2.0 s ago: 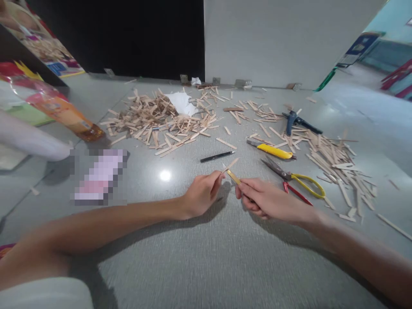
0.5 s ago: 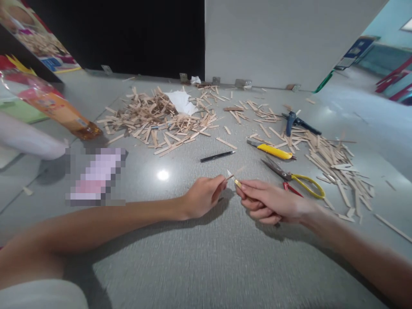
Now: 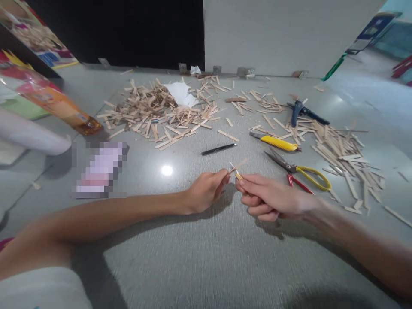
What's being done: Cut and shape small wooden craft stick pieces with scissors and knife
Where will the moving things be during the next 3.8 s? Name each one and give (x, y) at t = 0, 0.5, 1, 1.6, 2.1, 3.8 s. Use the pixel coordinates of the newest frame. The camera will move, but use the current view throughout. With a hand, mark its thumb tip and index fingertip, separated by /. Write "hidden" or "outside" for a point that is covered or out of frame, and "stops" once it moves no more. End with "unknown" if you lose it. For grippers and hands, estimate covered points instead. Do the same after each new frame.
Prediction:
slim gold craft knife: (239, 178) (237, 179) (235, 181) (237, 178) (249, 186) hidden
small wooden craft stick: (235, 168) (235, 170) (230, 175) (234, 169) (232, 160) (234, 169)
left hand: (226, 179)/(221, 189) (221, 183)/(222, 189) (221, 182)/(222, 189) (230, 178)/(223, 190) (233, 167)/(226, 184) (227, 184)/(223, 194)
right hand: (226, 184)/(241, 196) (224, 183)/(240, 195) (223, 182)/(238, 193) (223, 185)/(234, 194) (240, 189)/(230, 180) unknown

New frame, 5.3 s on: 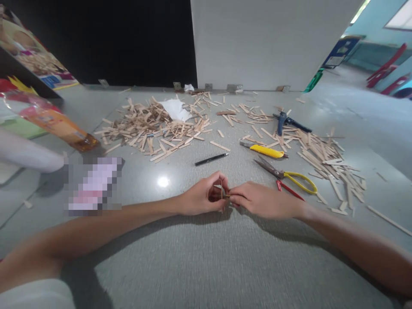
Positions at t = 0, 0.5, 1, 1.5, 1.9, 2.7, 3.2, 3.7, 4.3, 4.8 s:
slim gold craft knife: (230, 195) (233, 195) (235, 195) (236, 197) (238, 196) (256, 174) (249, 180) (248, 177) (251, 182) (250, 185)
small wooden craft stick: (221, 191) (222, 192) (221, 194) (222, 194) (222, 195) (218, 187) (217, 183) (223, 182) (228, 185) (231, 187)
left hand: (234, 204)/(225, 191) (230, 209)/(222, 193) (228, 209)/(221, 192) (227, 209)/(222, 194) (227, 208)/(222, 193) (232, 202)/(227, 180) (228, 187)/(228, 181) (227, 181)/(219, 181) (224, 184)/(222, 187) (222, 183)/(224, 189)
right hand: (229, 198)/(234, 214) (233, 199)/(245, 210) (240, 200)/(247, 205) (241, 202)/(249, 205) (243, 201)/(251, 205) (247, 175)/(244, 177) (240, 185)/(236, 183) (242, 180)/(237, 181) (235, 185)/(240, 182) (236, 187)/(240, 184)

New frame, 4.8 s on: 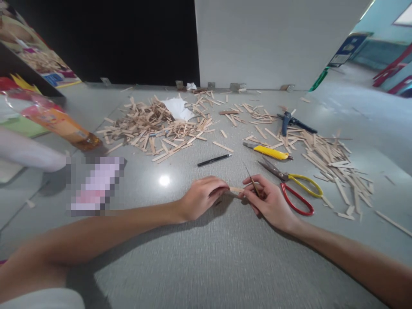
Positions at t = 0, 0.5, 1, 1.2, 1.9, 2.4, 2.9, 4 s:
small wooden craft stick: (234, 190) (233, 193) (233, 194) (233, 192) (235, 192) (235, 193) (235, 193) (219, 178)
left hand: (225, 186)/(228, 192) (224, 190)/(226, 195) (223, 190)/(226, 198) (224, 189)/(225, 196) (225, 194)/(227, 195) (226, 194)/(223, 198) (225, 193)/(224, 198) (227, 175)/(225, 175)
right hand: (240, 189)/(243, 186) (239, 192)/(242, 188) (239, 193)/(245, 190) (240, 191)/(245, 188) (240, 189)/(246, 186) (239, 192)/(244, 188) (239, 192)/(246, 188) (252, 192)/(240, 186)

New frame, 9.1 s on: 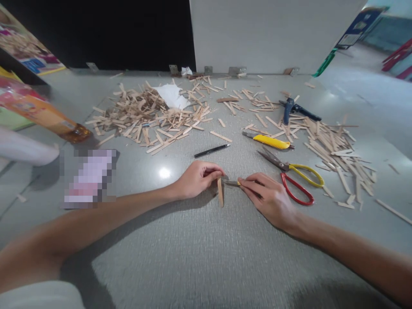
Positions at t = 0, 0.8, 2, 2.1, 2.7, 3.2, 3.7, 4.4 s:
slim gold craft knife: (239, 183) (237, 186) (235, 189) (235, 189) (235, 192) (235, 189) (234, 191) (235, 192)
right hand: (242, 185)/(236, 184) (242, 187)/(235, 185) (249, 191)/(233, 187) (250, 191)/(234, 187) (246, 194)/(233, 190) (247, 192)/(232, 187) (244, 193)/(232, 188) (239, 195)/(230, 190)

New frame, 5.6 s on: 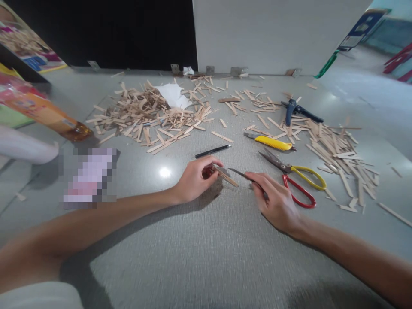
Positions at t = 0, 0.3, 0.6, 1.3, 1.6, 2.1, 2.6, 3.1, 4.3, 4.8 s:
slim gold craft knife: (250, 179) (250, 175) (256, 175) (252, 179) (240, 184) (238, 189) (239, 190) (240, 182) (234, 175) (239, 172)
small wooden craft stick: (226, 177) (228, 178) (228, 179) (223, 187) (221, 185) (221, 185) (222, 183) (225, 182) (224, 178) (224, 165)
left hand: (219, 171)/(222, 170) (221, 174)/(223, 175) (221, 179)/(224, 181) (215, 189)/(215, 191) (213, 183)/(209, 192) (213, 181)/(207, 190) (213, 182)/(208, 190) (220, 185)/(214, 191) (221, 182)/(212, 189) (219, 175)/(216, 185)
right hand: (255, 184)/(239, 175) (256, 183)/(241, 167) (257, 181)/(248, 166) (255, 181)/(243, 176) (248, 192)/(238, 182) (244, 195)/(237, 188) (251, 194)/(240, 187) (258, 187)/(249, 190) (249, 173)/(245, 180) (243, 176)/(245, 186)

